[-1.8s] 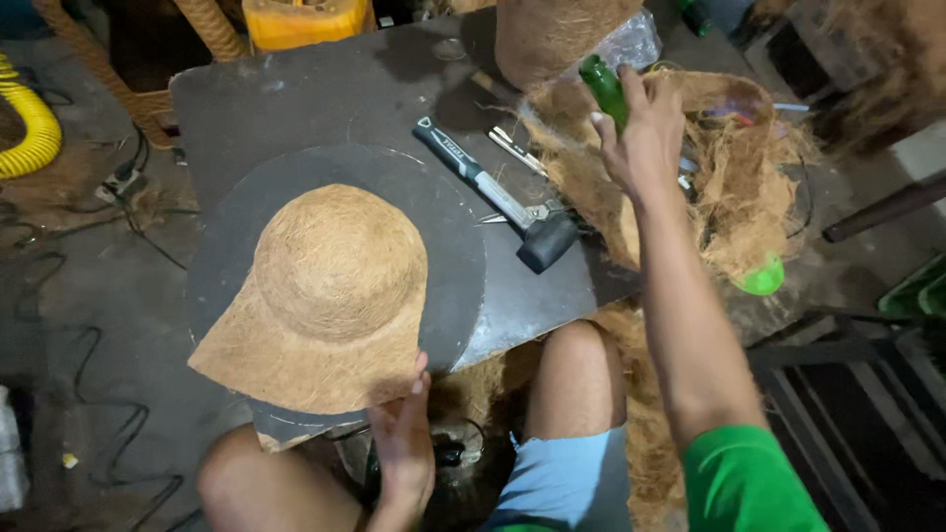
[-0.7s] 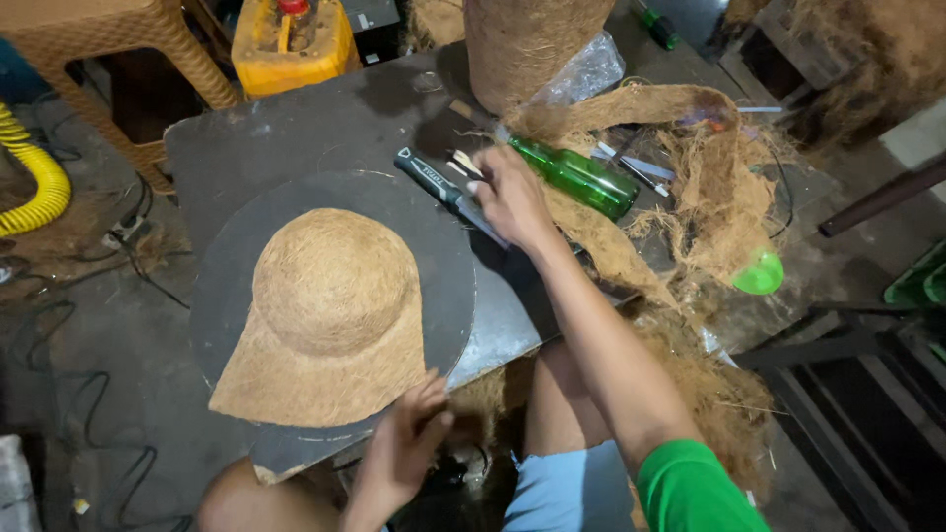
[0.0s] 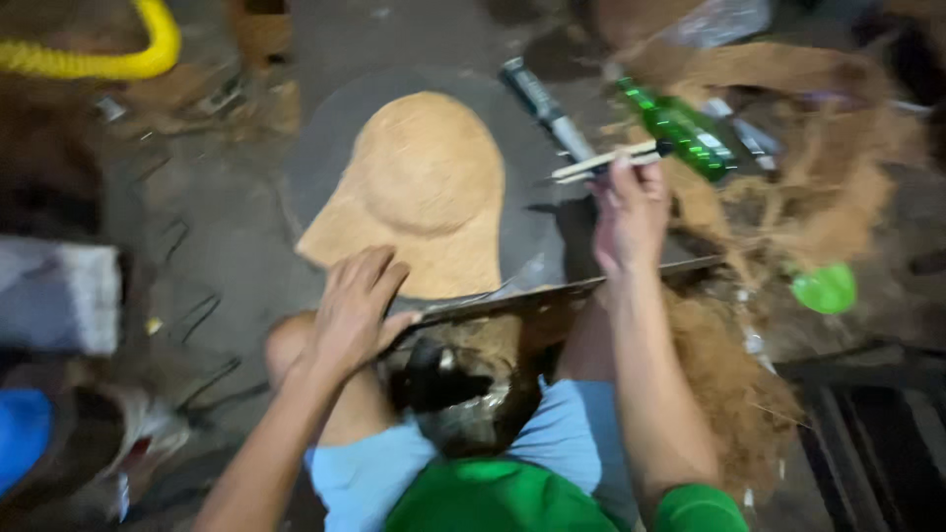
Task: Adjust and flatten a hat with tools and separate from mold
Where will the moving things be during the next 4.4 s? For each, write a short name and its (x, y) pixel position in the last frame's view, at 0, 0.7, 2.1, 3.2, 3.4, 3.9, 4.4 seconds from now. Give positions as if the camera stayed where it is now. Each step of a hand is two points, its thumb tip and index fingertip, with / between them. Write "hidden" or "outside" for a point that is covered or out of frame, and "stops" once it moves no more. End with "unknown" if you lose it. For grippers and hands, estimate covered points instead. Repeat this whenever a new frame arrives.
coconut fiber hat: (414, 195) (410, 195) (412, 204) (423, 212) (424, 215) (417, 213) (436, 207)
cream and black utility knife: (609, 161) (532, 313) (505, 289) (524, 335) (487, 288) (459, 299) (405, 277)
left hand: (413, 320)/(403, 271) (412, 286)/(407, 275) (432, 298)/(421, 260) (395, 294)/(394, 263) (396, 296)/(396, 263) (405, 280)/(405, 265) (427, 253)/(393, 247)
right hand: (617, 156)/(618, 155) (554, 355)/(543, 325) (506, 285)/(512, 281) (536, 330)/(525, 324) (511, 298)/(503, 286) (486, 312)/(480, 292) (430, 296)/(426, 275)

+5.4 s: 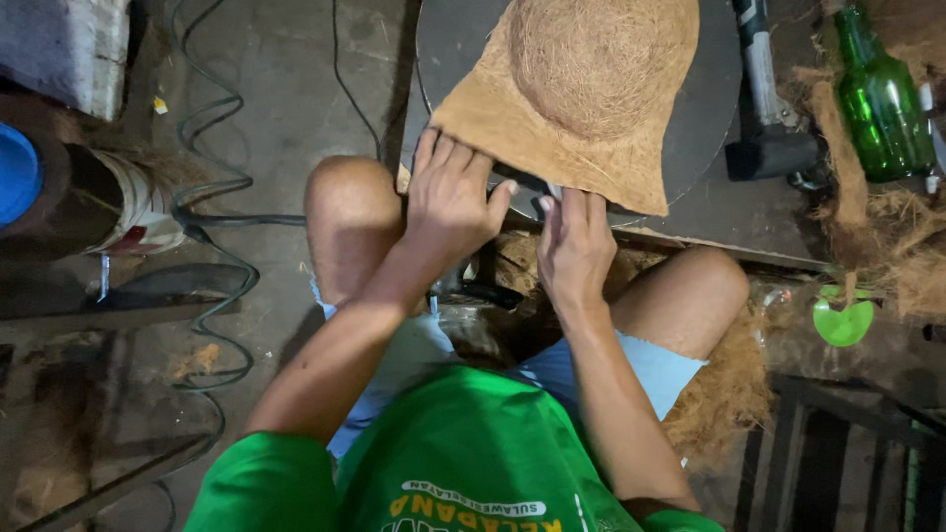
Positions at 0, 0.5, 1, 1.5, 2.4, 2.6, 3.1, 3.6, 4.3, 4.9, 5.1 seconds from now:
coconut fiber hat: (588, 89) (574, 88) (585, 81) (597, 68) (603, 54) (600, 50) (599, 45) (594, 36) (571, 120) (558, 140) (558, 134)
cream and black utility knife: (554, 192) (700, 181) (732, 74) (850, 15) (850, 15) (850, 15) (850, 15) (850, 15) (850, 15) (740, 78) (731, 102)
round black hat mold base: (579, 81) (579, 81) (579, 81) (579, 81) (579, 81) (579, 81) (579, 81) (579, 81) (561, 96) (580, 103) (617, 81)
left hand: (513, 189)/(495, 145) (523, 185)/(505, 143) (450, 106)/(418, 41) outside outside outside outside outside outside (545, 11)/outside (543, 7)/outside
right hand: (555, 199)/(560, 182) (718, 208)/(702, 187) (714, 94)/(720, 82) outside outside outside outside outside (674, 155)/(677, 135) (705, 115)/(714, 118) (649, 175)/(659, 161)

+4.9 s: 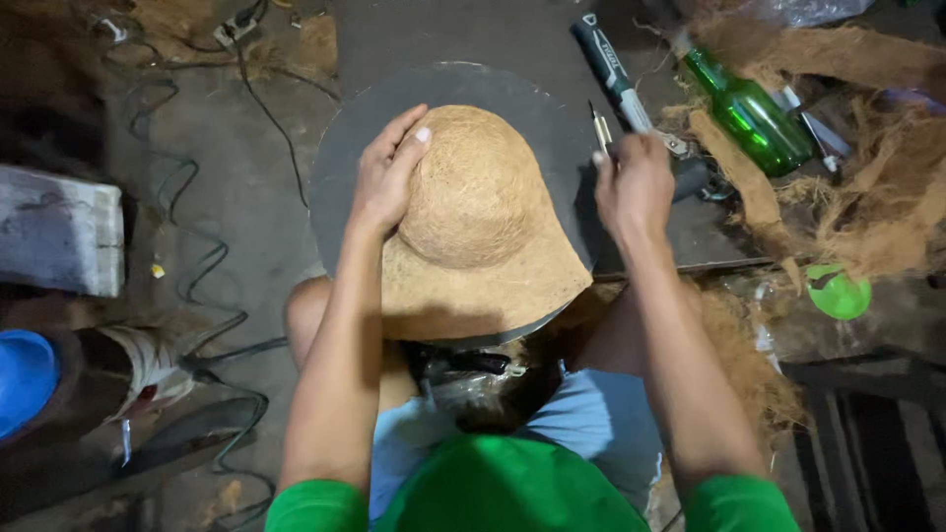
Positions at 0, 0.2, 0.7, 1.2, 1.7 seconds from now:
coconut fiber hat: (473, 222) (473, 216) (480, 220) (477, 218) (471, 188)
left hand: (429, 133)/(428, 105) (427, 129)/(426, 105) (428, 131)/(425, 106) (431, 140)/(424, 108) (419, 101)/(408, 75)
right hand: (600, 162)/(609, 163) (568, 224)/(577, 209) (559, 251)/(562, 237) (567, 264)/(552, 231) (565, 247)/(549, 213)

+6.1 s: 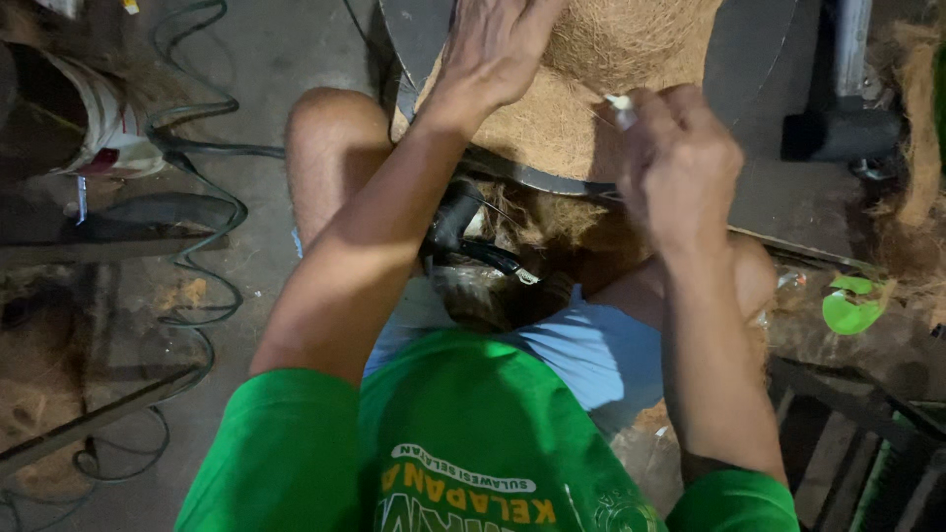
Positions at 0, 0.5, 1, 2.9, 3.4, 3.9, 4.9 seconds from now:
coconut fiber hat: hidden hidden (577, 40) (605, 50) stops
cream and black utility knife: (622, 108) (584, 86) (587, 90) (573, 118) (578, 110) (593, 118) (573, 104)
right hand: (651, 127)/(637, 94) (604, 100)/(599, 83) (608, 111)/(600, 99) (579, 138)/(581, 109) (592, 127)/(579, 114) (600, 135)/(593, 103) (582, 128)/(573, 108)

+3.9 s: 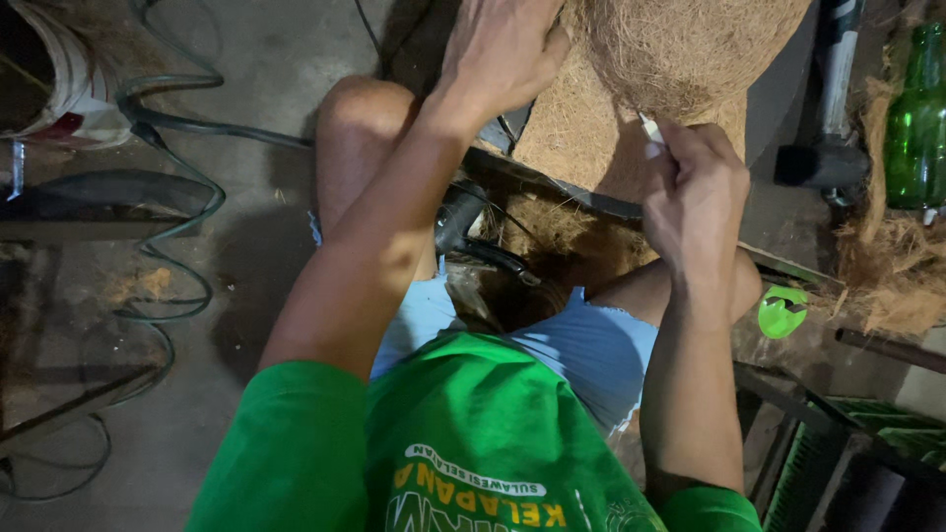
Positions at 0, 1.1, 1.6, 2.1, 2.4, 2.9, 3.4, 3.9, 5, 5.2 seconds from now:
cream and black utility knife: (652, 132) (634, 116) (604, 101) (623, 108) (609, 103) (631, 131) (691, 132) (711, 133) (742, 90) (742, 85)
left hand: (558, 24)/(549, 15) (553, 21)/(548, 11) (557, 25)/(545, 11) (573, 29)/(562, 1) (565, 39)/(548, 17) (574, 34)/outside (583, 71)/outside (586, 66)/outside (591, 59)/outside (594, 59)/outside
right hand: (658, 147)/(653, 117) (641, 139)/(634, 120) (620, 123)/(614, 110) (627, 126)/(623, 115) (597, 117)/(605, 112) (646, 163)/(635, 134) (710, 174)/(698, 132) (726, 150)/(715, 133) (765, 115)/(752, 91) (757, 108)/(748, 91)

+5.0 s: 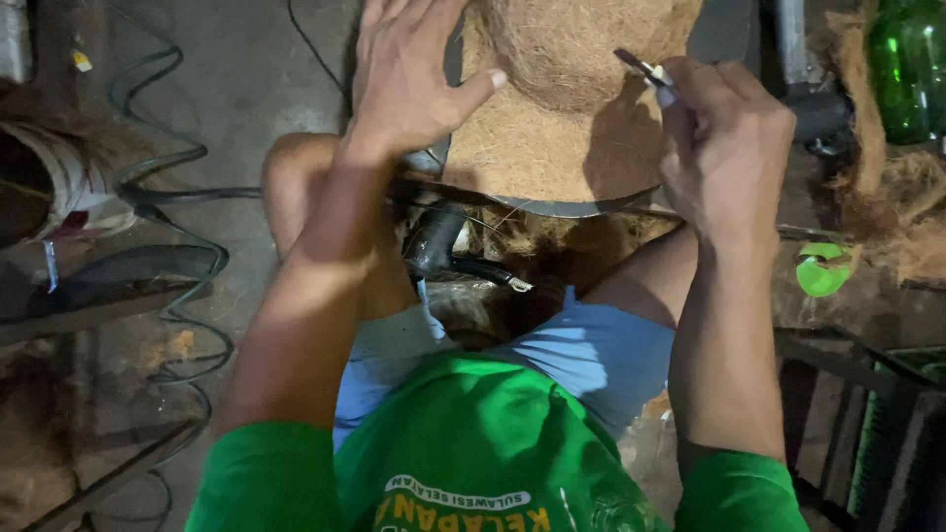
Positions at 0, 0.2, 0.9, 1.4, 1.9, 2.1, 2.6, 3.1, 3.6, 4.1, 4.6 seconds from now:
coconut fiber hat: (565, 77) (568, 77) (571, 74) (572, 72) (573, 67) (576, 65) (582, 62) (580, 59) (581, 57) (579, 55) (597, 47)
cream and black utility knife: (652, 74) (652, 68) (644, 61) (636, 68) (688, 65) (682, 64) (690, 70) (652, 70) (664, 55) (634, 51) (718, 67)
left hand: (498, 73)/outside (501, 72)/(472, 2) (501, 71)/outside (505, 69)/outside (507, 68)/outside (509, 65)/outside (507, 63)/outside (508, 61)/outside (506, 61)/outside (512, 62)/outside (534, 83)/outside
right hand: (682, 95)/(663, 73) (674, 88)/(661, 72) (677, 86)/(653, 54) (653, 82)/(643, 64) (709, 87)/(695, 67) (706, 96)/(689, 77) (714, 91)/(695, 69) (681, 97)/(657, 77) (701, 94)/(672, 67) (668, 77)/(648, 72) (724, 83)/(713, 72)

